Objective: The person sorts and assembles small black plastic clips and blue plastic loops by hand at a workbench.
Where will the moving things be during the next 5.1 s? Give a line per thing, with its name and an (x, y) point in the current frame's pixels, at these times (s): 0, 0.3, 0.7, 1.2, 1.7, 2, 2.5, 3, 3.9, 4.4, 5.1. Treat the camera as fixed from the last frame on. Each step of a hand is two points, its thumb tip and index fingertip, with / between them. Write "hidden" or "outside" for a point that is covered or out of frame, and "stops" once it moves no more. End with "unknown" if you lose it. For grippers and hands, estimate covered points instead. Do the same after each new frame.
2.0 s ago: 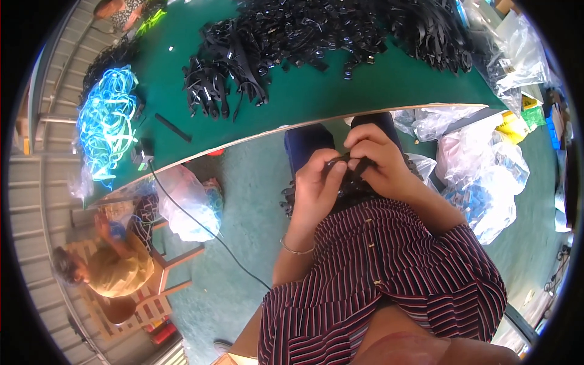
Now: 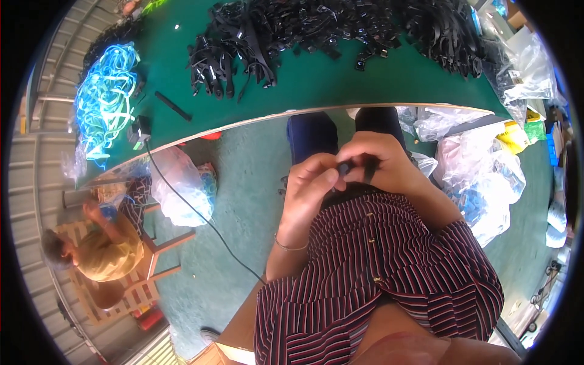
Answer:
black strap with buckle: (349, 167) (348, 167) (346, 167) (346, 165) (358, 180) (358, 183) (346, 164) (340, 165) (329, 150) (320, 155) (327, 164)
left hand: (332, 171)/(341, 164) (329, 176)/(343, 167) (328, 174)/(342, 165) (335, 171)/(339, 164) (356, 190)/(351, 189) (338, 186)/(348, 186) (325, 170)/(336, 157) (321, 170)/(327, 160) (343, 163)/(338, 154) (303, 156)/(326, 165) (306, 166)/(327, 188)
right hand: (346, 175)/(339, 155) (346, 177)/(340, 160) (345, 177)/(339, 160) (349, 170)/(346, 157) (357, 182)/(364, 188) (372, 177)/(380, 186) (360, 160)/(362, 169) (341, 175)/(339, 156) (345, 162)/(339, 152) (348, 151)/(349, 141) (346, 167)/(346, 157)

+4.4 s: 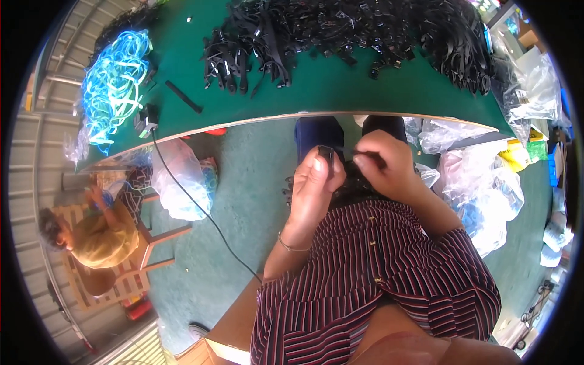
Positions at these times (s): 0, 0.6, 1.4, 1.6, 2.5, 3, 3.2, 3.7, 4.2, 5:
black strap with buckle: (330, 156) (337, 166) (356, 171) (354, 165) (353, 171) (353, 172) (353, 172) (357, 179) (365, 198) (353, 174)
left hand: (316, 156)/(336, 167) (317, 166)/(335, 189) (342, 177)/(345, 171) (335, 170)/(338, 155) (341, 173)/(349, 168) (338, 174)/(350, 166) (338, 172)/(349, 165) (358, 182)/(351, 177) (353, 195)/(355, 205) (338, 176)/(346, 175)
right hand: (358, 155)/(360, 145) (354, 171)/(356, 161) (377, 158)/(368, 167) (352, 171)/(346, 161) (349, 184)/(344, 164) (356, 176)/(349, 164) (353, 178)/(347, 164) (358, 173)/(370, 177) (384, 195)/(387, 202) (356, 183)/(353, 164)

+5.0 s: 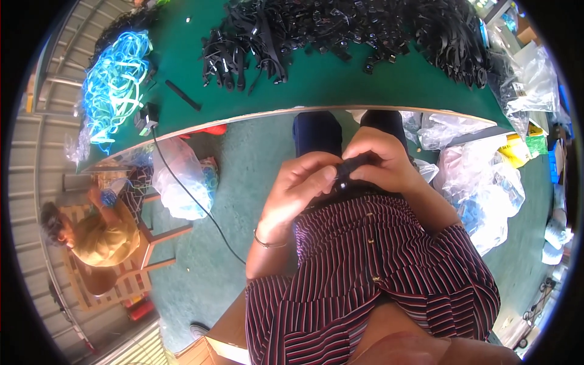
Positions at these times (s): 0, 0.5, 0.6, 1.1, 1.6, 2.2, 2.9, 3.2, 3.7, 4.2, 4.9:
black strap with buckle: (348, 166) (354, 168) (357, 170) (347, 188) hidden hidden hidden hidden hidden hidden hidden
black plastic strap: hidden hidden hidden hidden hidden (247, 38) (378, 108) (372, 108) (410, 150) (424, 123) (412, 123)
black plastic strap: hidden hidden hidden hidden hidden hidden (438, 88) (412, 96) (413, 118) (411, 114) (379, 122)
left hand: (333, 169)/(341, 168) (339, 170)/(343, 174) (343, 175)/(347, 175) (309, 210)/(311, 196) (255, 82)/(249, 76) (235, 30)/(241, 25) (387, 120)/(394, 113) (393, 131)/(399, 125) (386, 187)/(391, 178) (370, 63)/(363, 55) (351, 113)/(362, 117)
right hand: (351, 175)/(347, 156) (359, 178)/(359, 158) (363, 179)/(363, 159) (390, 194)/(387, 179) (387, 175)/(382, 161) (446, 62)/(454, 56) (434, 102)/(431, 104) (401, 130)/(398, 119) (422, 113)/(412, 110) (419, 117)/(407, 117) (388, 133)/(377, 117)

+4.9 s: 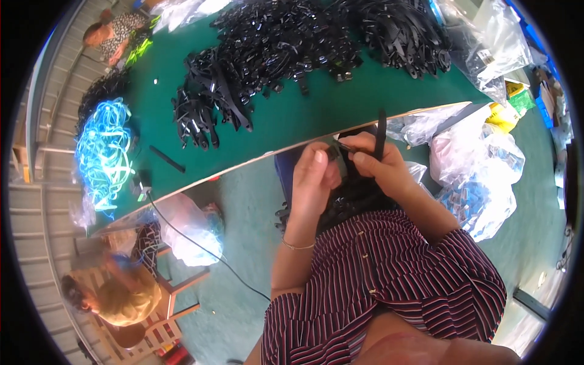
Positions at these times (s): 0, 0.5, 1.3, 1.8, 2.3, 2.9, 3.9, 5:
black plastic strap: (381, 139) (373, 159) (371, 178) (358, 161) (360, 172) (363, 171) (365, 168) (356, 169)
black plastic strap: (348, 148) (343, 176) (349, 177) (341, 178) (338, 186) (334, 189) (333, 196) (328, 178)
black buckle clip piece: (331, 152) (320, 176) (338, 181) (330, 181) (326, 192) hidden (324, 203) (301, 185)
left hand: (316, 149)/(330, 147) (301, 173)/(323, 174) (328, 177)/(330, 177) (319, 176)/(325, 171) (318, 191)/(320, 193) (326, 189)/(325, 189) (320, 190)/(335, 201) (299, 185)/(307, 180)
right hand: (358, 156)/(345, 143) (344, 185)/(336, 173) (353, 175)/(353, 173) (339, 186)/(336, 179) (335, 197)/(329, 187) (335, 180)/(331, 176) (335, 199)/(334, 192) (329, 187)/(326, 174)

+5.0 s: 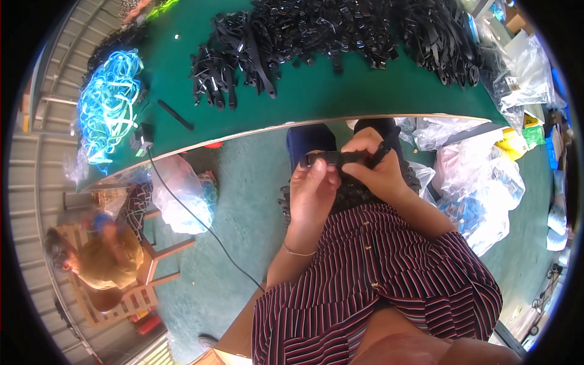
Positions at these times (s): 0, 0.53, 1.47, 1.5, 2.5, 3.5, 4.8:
black plastic strap: (378, 155) (355, 165) (350, 163) (350, 163) (355, 165) (353, 172) (359, 176)
black buckle clip piece: (319, 160) (328, 152) (327, 164) (327, 164) (345, 166) (343, 175) (349, 180)
left hand: (317, 159)/(326, 155) (342, 157)/(336, 147) (303, 165)/(327, 183) (303, 165)/(327, 183) (336, 167)/(340, 161) (335, 178)/(336, 179) (341, 180)/(343, 185)
right hand: (347, 167)/(346, 154) (345, 170)/(345, 164) (354, 168)/(346, 150) (353, 169)/(345, 152) (365, 169)/(362, 169) (350, 182)/(347, 165) (353, 186)/(358, 182)

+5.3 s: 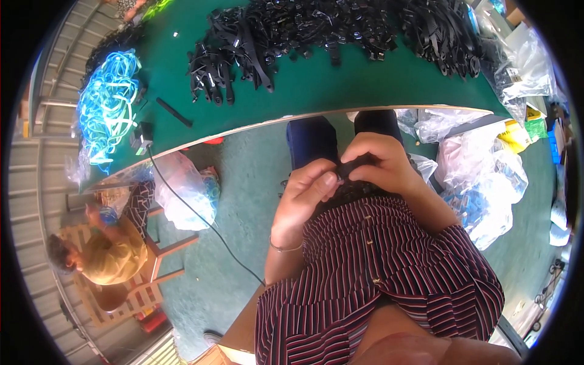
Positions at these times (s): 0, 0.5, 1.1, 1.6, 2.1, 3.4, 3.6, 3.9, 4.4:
black plastic strap: hidden hidden hidden hidden (283, 90) (347, 122) (381, 113) (434, 127) (435, 116)
black plastic strap: hidden hidden hidden hidden (435, 74) (332, 90) (368, 88) (432, 96) (416, 103)
left hand: (332, 174)/(338, 177) (325, 190)/(328, 175) (291, 150)/(282, 141) (273, 84)/(265, 92) (287, 107)/(289, 97) (302, 114)/(298, 102) (295, 101)/(292, 98) (292, 84)/(289, 81) (293, 60)/(290, 55)
right hand: (350, 175)/(346, 158) (393, 170)/(391, 155) (387, 189)/(384, 176) (439, 95)/(441, 87) (440, 87)/(434, 81) (340, 99)/(327, 97) (373, 102)/(361, 99) (429, 115)/(423, 109) (424, 112)/(408, 110)

